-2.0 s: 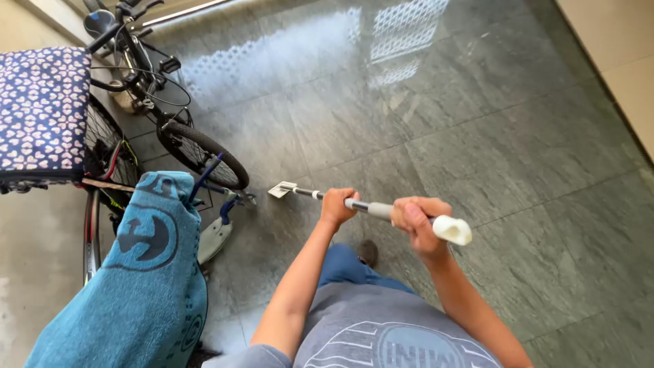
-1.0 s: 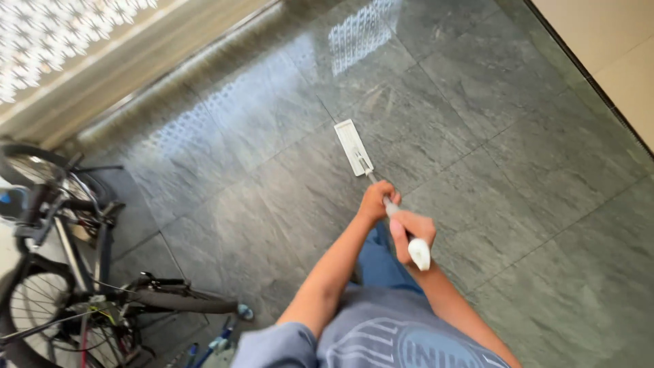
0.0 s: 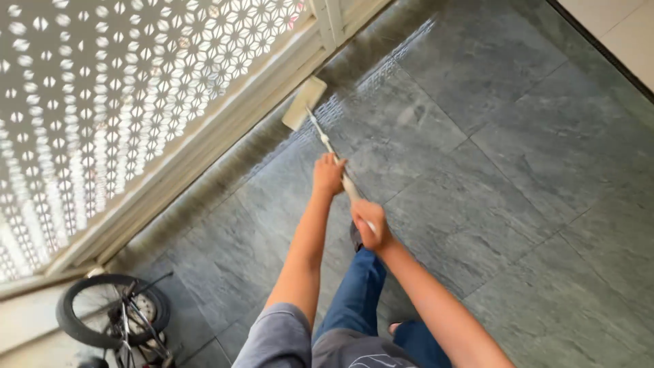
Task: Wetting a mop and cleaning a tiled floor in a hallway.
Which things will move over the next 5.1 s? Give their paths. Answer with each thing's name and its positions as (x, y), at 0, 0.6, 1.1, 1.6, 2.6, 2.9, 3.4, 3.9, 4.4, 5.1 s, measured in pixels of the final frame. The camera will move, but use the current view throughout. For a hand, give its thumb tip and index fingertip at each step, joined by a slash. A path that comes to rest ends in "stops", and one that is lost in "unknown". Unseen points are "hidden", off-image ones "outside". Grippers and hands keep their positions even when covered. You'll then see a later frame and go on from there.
flat mop with white head and grey handle: (330, 148) (418, 223) (467, 290) (390, 94) (530, 164) (463, 79) (484, 97) (592, 282) (491, 220) outside
left hand: (343, 175)/(346, 160) (433, 261)/(436, 255) (468, 323)/(477, 315) (382, 129)/(390, 110) (496, 212)/(495, 208) (447, 122)/(447, 122) (464, 142)/(458, 142) (538, 318)/(536, 313) (454, 247)/(455, 251) outside
right hand: (358, 221)/(362, 222) (488, 366)/(478, 362) outside (386, 160)/(390, 161) (480, 202)/(486, 207) (447, 140)/(448, 147) (481, 174)/(484, 180) (544, 355)/(543, 359) (500, 361)/(498, 361) outside

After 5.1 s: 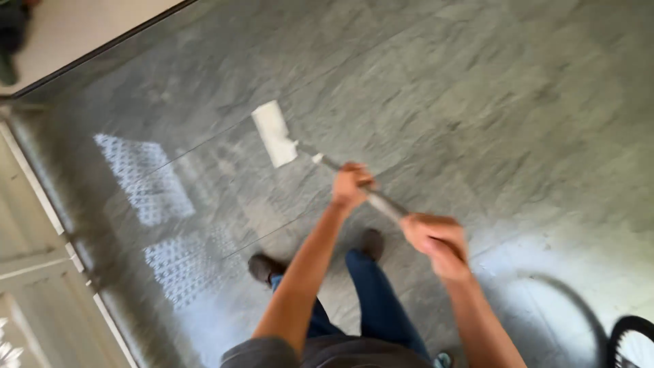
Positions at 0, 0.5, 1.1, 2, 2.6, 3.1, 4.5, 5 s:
flat mop with white head and grey handle: (330, 165) (454, 156) (206, 322) (532, 256) (375, 328) outside outside outside
left hand: (369, 184)/(369, 182) (476, 183)/(466, 184) (260, 297)/(260, 294) (558, 268)/(554, 266) (430, 305)/(428, 295) (225, 363)/(217, 362) (254, 342)/(248, 349) outside
right hand: (429, 242)/(436, 246) (513, 265)/(519, 270) outside outside outside outside outside outside

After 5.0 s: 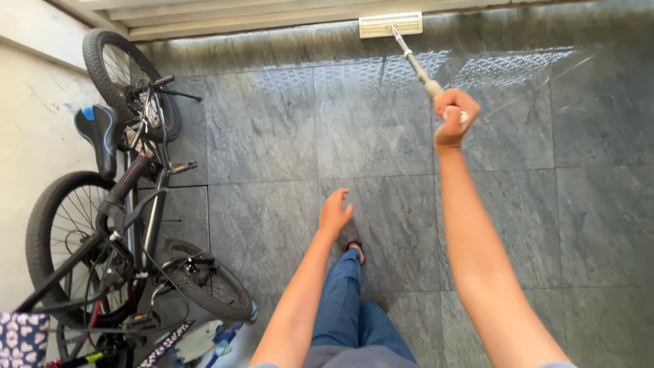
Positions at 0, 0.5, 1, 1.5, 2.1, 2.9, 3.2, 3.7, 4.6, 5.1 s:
flat mop with white head and grey handle: (417, 66) (389, 269) (359, 314) (289, 126) (282, 194) (243, 230) (180, 105) (169, 175) (185, 172) (122, 89)
left hand: (352, 201)/(348, 185) (418, 284)/(421, 259) (403, 301)/(393, 308) (333, 172)/(330, 149) (321, 224)/(306, 194) (305, 237)/(297, 245) (250, 180)/(234, 159) (259, 187)/(231, 160) (246, 182)/(230, 173) (240, 195)/(244, 184)
right hand: (450, 105)/(444, 112) outside outside (355, 196)/(353, 201) (332, 256)/(330, 262) (269, 360)/(279, 356) (223, 153)/(231, 159) (227, 229)/(236, 235) (211, 258)/(220, 261) (166, 124)/(172, 128)

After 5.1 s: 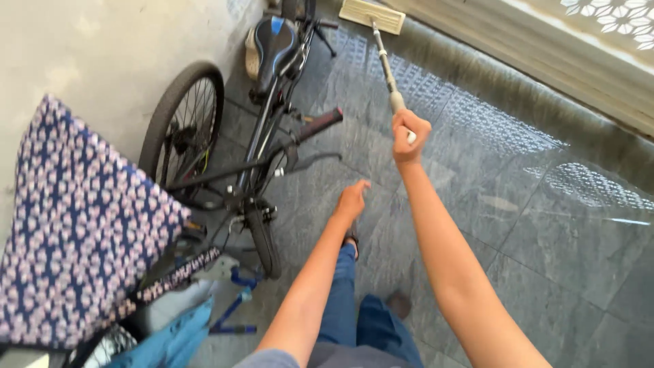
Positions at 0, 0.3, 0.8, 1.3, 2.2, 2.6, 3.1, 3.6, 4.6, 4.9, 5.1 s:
flat mop with white head and grey handle: (387, 72) (407, 217) (401, 293) (323, 183) (299, 215) (277, 184) (331, 300) outside (323, 264) (359, 250) (441, 241)
left hand: (361, 195)/(368, 186) (405, 218)/(393, 182) (436, 301)/(428, 302) (360, 199)/(352, 201) (347, 228)/(340, 232) (318, 211)/(311, 211) (374, 287)/(365, 290) outside (337, 265)/(330, 266) (358, 254)/(351, 253) (426, 243)/(420, 242)
right hand: (401, 126)/(400, 131) (460, 304)/(461, 308) outside (383, 297)/(387, 294) (374, 342)/(378, 340) (325, 289)/(328, 288) outside outside outside outside outside

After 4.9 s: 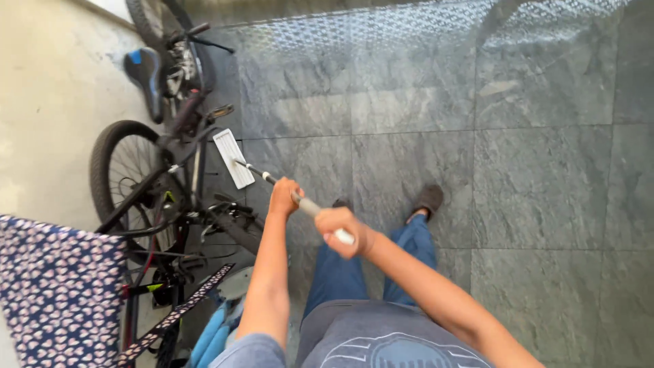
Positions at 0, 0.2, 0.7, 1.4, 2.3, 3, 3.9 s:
flat mop with white head and grey handle: (273, 181) (337, 135) (524, 66) (239, 116) (328, 28) (358, 172) (349, 168)
left hand: (304, 192)/(297, 194) (359, 151)/(353, 153) (530, 116)/(524, 112) (283, 136)/(276, 142) (383, 68)/(376, 72) (406, 179)/(398, 178) (385, 199)/(384, 195)
right hand: (326, 239)/(333, 242) (413, 194)/(419, 194) (649, 152)/(634, 150) (293, 159)/(303, 154) (379, 56)/(396, 68) (459, 256)/(470, 254) (408, 291)/(432, 285)

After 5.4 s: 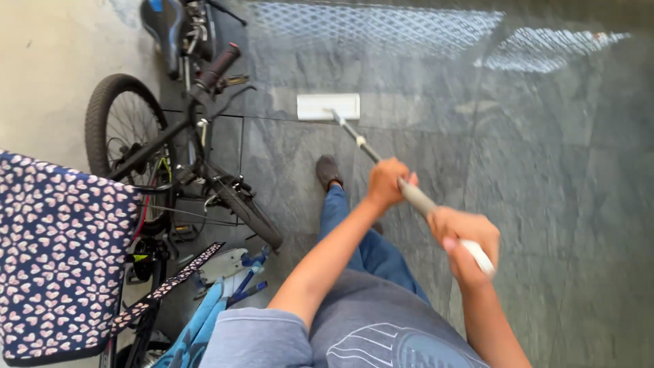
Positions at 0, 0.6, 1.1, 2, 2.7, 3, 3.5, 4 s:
flat mop with white head and grey handle: (371, 152) (347, 42) outside (354, 79) (329, 4) (333, 156) (292, 116) outside
left hand: (416, 178)/(402, 183) (369, 92)/(363, 77) (339, 111)/(335, 94) (385, 129)/(381, 114) (334, 120)/(318, 96) (391, 187)/(378, 183) (346, 153)/(337, 156) (300, 57)/(266, 28)
right hand: (447, 244)/(457, 249) (360, 117)/(362, 121) (364, 26)/(370, 32) (380, 154)/(388, 161) (348, 33)/(358, 43) (377, 241)/(388, 239) (325, 196)/(339, 201) outside

